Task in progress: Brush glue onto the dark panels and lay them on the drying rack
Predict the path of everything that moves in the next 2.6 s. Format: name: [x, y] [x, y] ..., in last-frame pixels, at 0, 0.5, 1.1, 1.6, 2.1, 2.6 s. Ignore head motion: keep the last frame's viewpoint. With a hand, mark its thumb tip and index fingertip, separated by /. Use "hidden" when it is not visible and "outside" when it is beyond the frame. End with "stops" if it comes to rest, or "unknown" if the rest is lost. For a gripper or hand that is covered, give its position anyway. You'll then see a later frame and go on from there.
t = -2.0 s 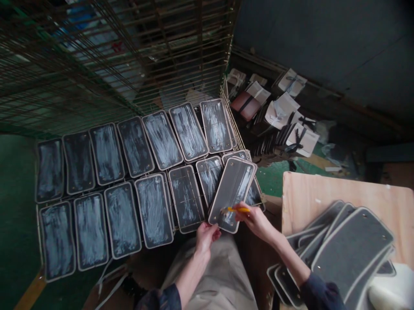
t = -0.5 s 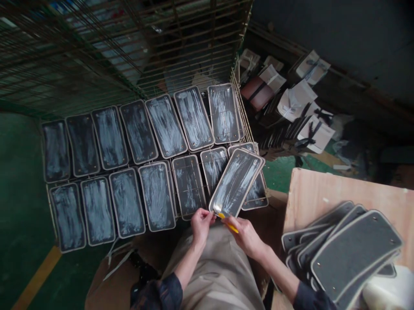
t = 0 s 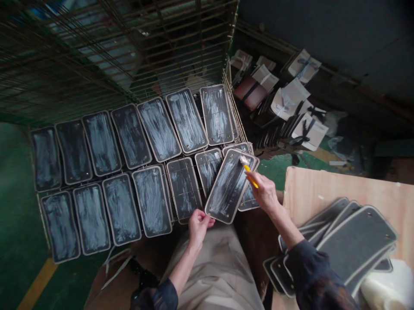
yellow-handled glue brush: [249, 173] [233, 235] [242, 217] [243, 175] [249, 163] [244, 194]
left hand: [212, 212]/[206, 217] [212, 212]/[206, 216] [213, 211]/[209, 210] stops
right hand: [250, 181]/[245, 175] [235, 241]/[229, 238] [246, 221]/[242, 219] [246, 182]/[242, 176] [249, 170]/[246, 164] [245, 202]/[242, 195]

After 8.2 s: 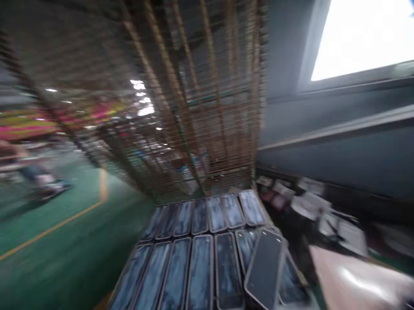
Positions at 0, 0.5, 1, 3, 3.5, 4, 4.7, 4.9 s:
yellow-handled glue brush: hidden hidden hidden hidden hidden outside [279, 234] [278, 240]

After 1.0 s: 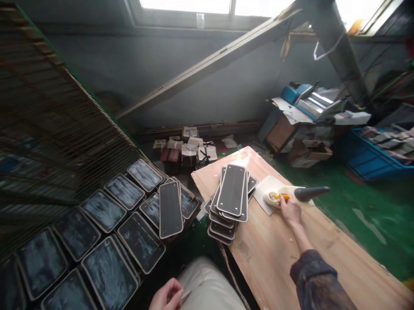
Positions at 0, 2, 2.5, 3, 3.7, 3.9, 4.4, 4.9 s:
yellow-handled glue brush: [279, 197] hidden hidden [212, 193] [164, 183] [165, 187] [155, 221] [155, 186]

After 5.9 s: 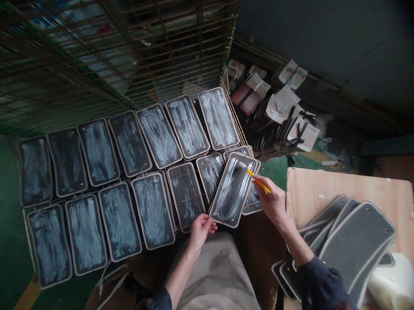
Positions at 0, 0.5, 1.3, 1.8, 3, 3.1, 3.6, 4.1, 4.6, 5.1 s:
yellow-handled glue brush: [254, 177] [253, 181] [253, 185] [237, 230] [249, 229] [245, 238] [249, 242] [276, 197] [241, 210] [249, 201]
dark panel with beige border: [234, 189] [234, 189] [234, 188] [235, 190] [235, 190] [234, 189] [235, 191] [234, 193] [236, 193] [225, 203]
left hand: [214, 216]/[211, 220] [214, 216]/[212, 220] [214, 216]/[211, 219] [215, 217]/[211, 221] [215, 218]/[212, 221] [215, 217]/[212, 221] [216, 219]/[214, 220] [215, 220]/[213, 214] [217, 219]/[215, 213] [197, 235]/[201, 228]
right hand: [257, 183]/[253, 177] [253, 189]/[249, 182] [255, 191]/[250, 185] [241, 242]/[232, 236] [249, 238]/[244, 231] [247, 249]/[243, 242] [252, 248]/[247, 241] [277, 208]/[274, 198] [244, 214]/[239, 209] unknown

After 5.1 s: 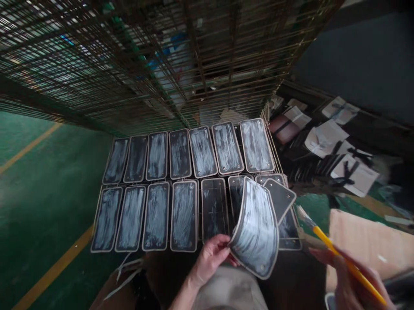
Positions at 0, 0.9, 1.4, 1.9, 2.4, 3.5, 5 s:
yellow-handled glue brush: [284, 232] [303, 218] [293, 235] [291, 231] [278, 250] [274, 228] [293, 196]
dark panel with beige border: [257, 227] [216, 213] stops
dark panel with beige border: [279, 198] [279, 198] [276, 220] [277, 219] [277, 218] stops

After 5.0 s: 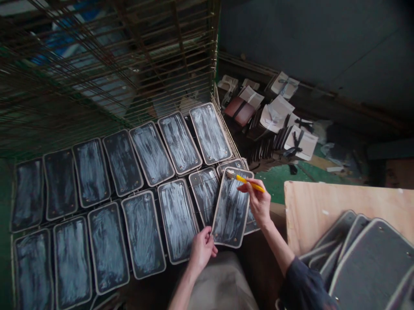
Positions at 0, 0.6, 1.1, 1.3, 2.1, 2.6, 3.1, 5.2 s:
yellow-handled glue brush: [246, 182] [262, 216] [255, 247] [253, 263] [253, 207] [234, 229] [265, 243] hidden
dark panel with beige border: [232, 208] [233, 208] [233, 208] [233, 207] [233, 207] [233, 207] [218, 209] hidden
left hand: [217, 232]/[215, 230] [218, 235]/[215, 232] [217, 237]/[214, 234] [217, 237]/[214, 234] [219, 237]/[216, 235] [218, 236]/[216, 234] [208, 246]/[206, 242] unknown
right hand: [251, 185]/[250, 181] [263, 217]/[262, 211] [256, 257]/[253, 248] [253, 273]/[251, 264] [254, 215]/[251, 208] [237, 238]/[230, 235] [268, 256]/[264, 244] unknown

